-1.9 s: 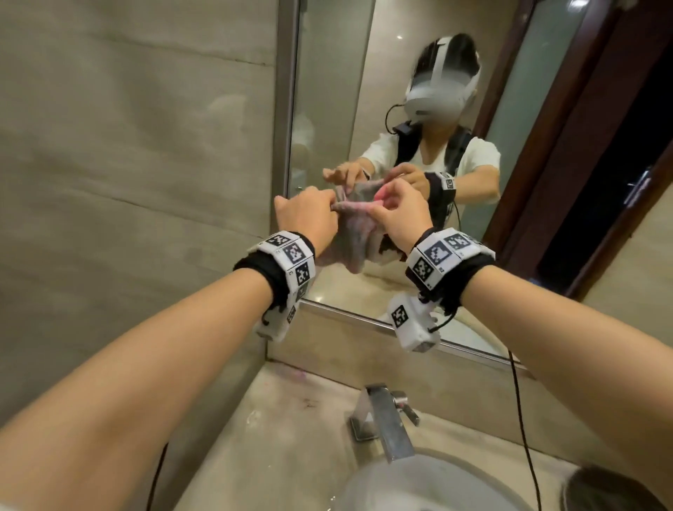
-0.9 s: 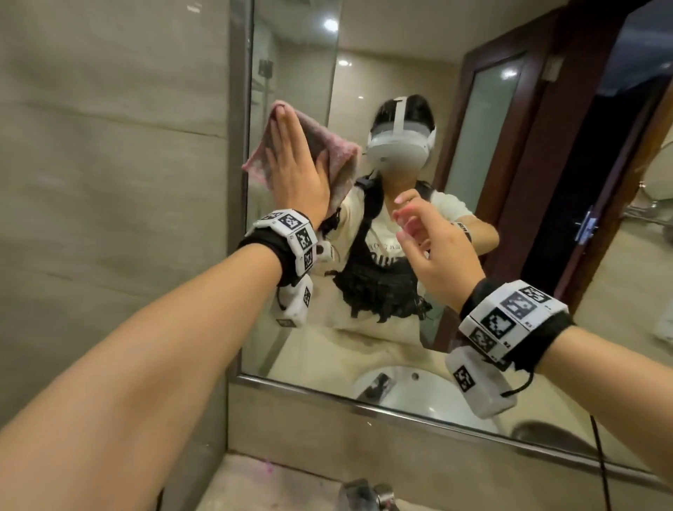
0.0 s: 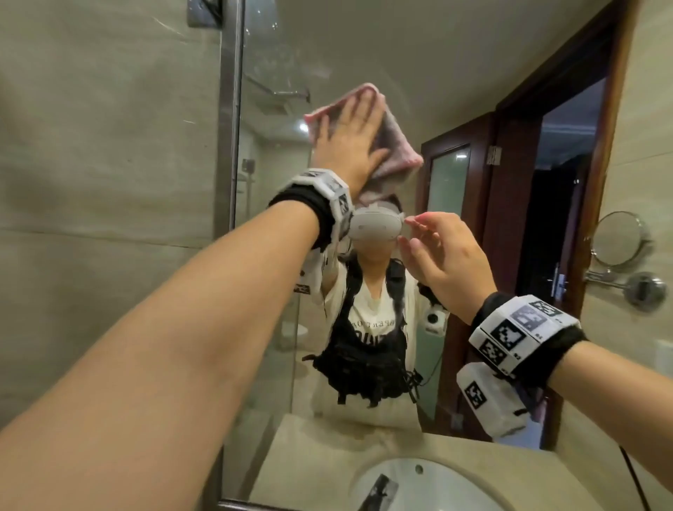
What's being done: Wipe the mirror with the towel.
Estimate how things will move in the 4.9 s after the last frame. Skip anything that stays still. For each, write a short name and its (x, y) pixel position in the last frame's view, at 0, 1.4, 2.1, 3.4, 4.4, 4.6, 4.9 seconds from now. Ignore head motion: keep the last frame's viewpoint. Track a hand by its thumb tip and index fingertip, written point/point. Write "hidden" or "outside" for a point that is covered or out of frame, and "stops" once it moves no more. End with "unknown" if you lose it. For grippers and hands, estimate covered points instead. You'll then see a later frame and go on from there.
pink and grey striped towel: (365, 142) (315, 244) (310, 351) (294, 479) outside (287, 510) (389, 510)
left hand: (386, 149)/(378, 97) (336, 247)/(316, 205) (329, 361)/(317, 318) (310, 508)/(323, 466) outside outside/(289, 481) outside/(383, 467)
right hand: (414, 241)/(414, 222) (411, 252)/(409, 246) (361, 321)/(360, 313) (356, 416)/(355, 378) (349, 465)/(341, 420) (344, 501)/(354, 501) (394, 502)/(385, 501)

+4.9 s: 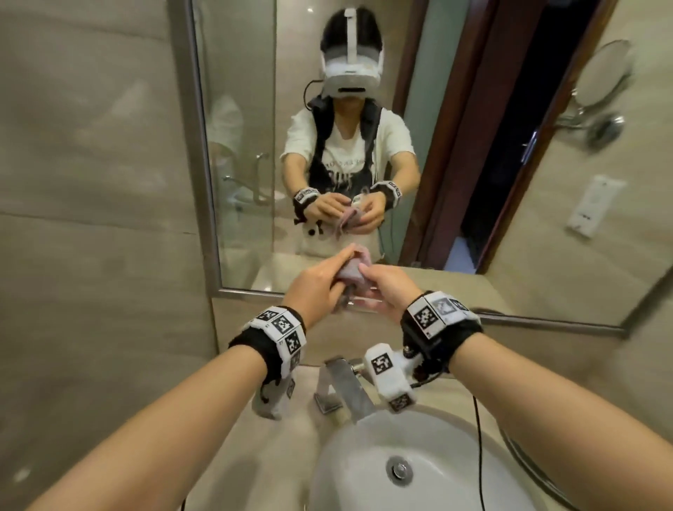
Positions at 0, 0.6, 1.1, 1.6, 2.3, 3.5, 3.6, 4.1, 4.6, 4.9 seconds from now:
pink and grey striped towel: (354, 272) (449, 262) (344, 175) (335, 220) (350, 287) (654, 259) outside outside outside outside
left hand: (342, 284)/(351, 248) (374, 301)/(367, 281) (269, 312)/(264, 301) (285, 298)/(280, 288) (295, 322)/(294, 309) (546, 288)/(558, 260) (561, 266)/(572, 238) (551, 219)/(580, 173) (571, 211)/(584, 166) (587, 223)/(591, 186)
right hand: (358, 265)/(352, 266) (460, 236)/(450, 245) (342, 221)/(338, 194) (336, 245)/(330, 228) (387, 315)/(361, 299) (623, 274)/(656, 249) (644, 243)/outside (639, 184)/outside (660, 153)/outside (642, 148)/outside

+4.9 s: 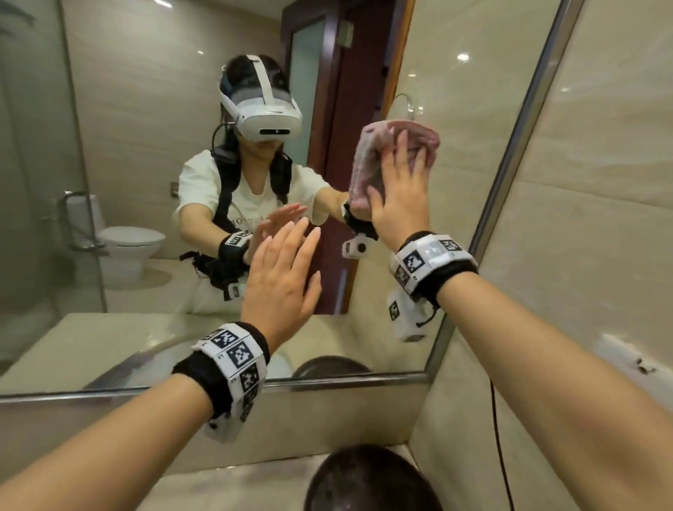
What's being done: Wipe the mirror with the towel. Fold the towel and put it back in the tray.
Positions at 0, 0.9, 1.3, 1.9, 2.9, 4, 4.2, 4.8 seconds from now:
pink and grey striped towel: (391, 163) (300, 277) (286, 349) (333, 370) outside outside outside outside
left hand: (315, 273)/(312, 230) (243, 335)/(241, 304) (244, 398)/(244, 371) (293, 414)/(286, 376) outside outside outside outside
right hand: (368, 189)/(388, 141) (303, 310)/(285, 278) (297, 383)/(272, 368) (347, 393)/(333, 359) outside outside outside outside

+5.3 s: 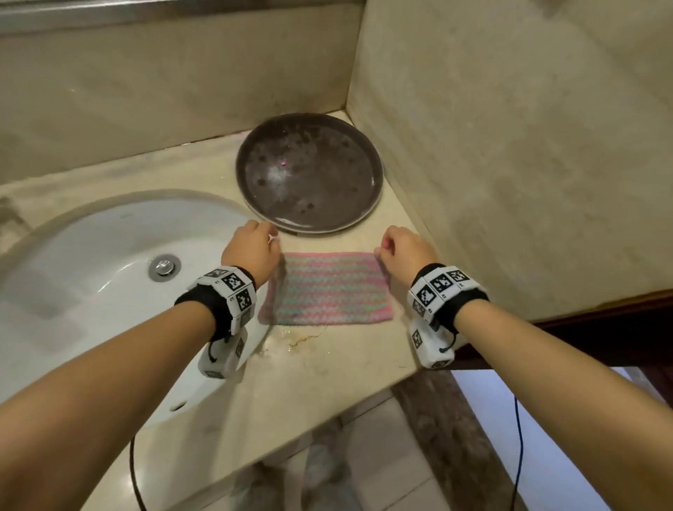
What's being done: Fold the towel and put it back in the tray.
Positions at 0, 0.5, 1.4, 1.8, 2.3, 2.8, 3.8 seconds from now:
pink and grey striped towel: (329, 288) (342, 288) (348, 283) (331, 286) (321, 282) (320, 280) (309, 147)
left hand: (271, 237)/(273, 233) (333, 274)/(334, 262) (284, 272)/(279, 259) (284, 262)/(279, 252) (300, 276)/(285, 270) (290, 280)/(283, 285) (279, 137)/(288, 131)
right hand: (376, 247)/(383, 249) (373, 286)/(378, 282) (411, 265)/(406, 266) (369, 252)/(366, 259) (360, 252)/(358, 261) (325, 273)/(329, 272) (331, 137)/(325, 130)

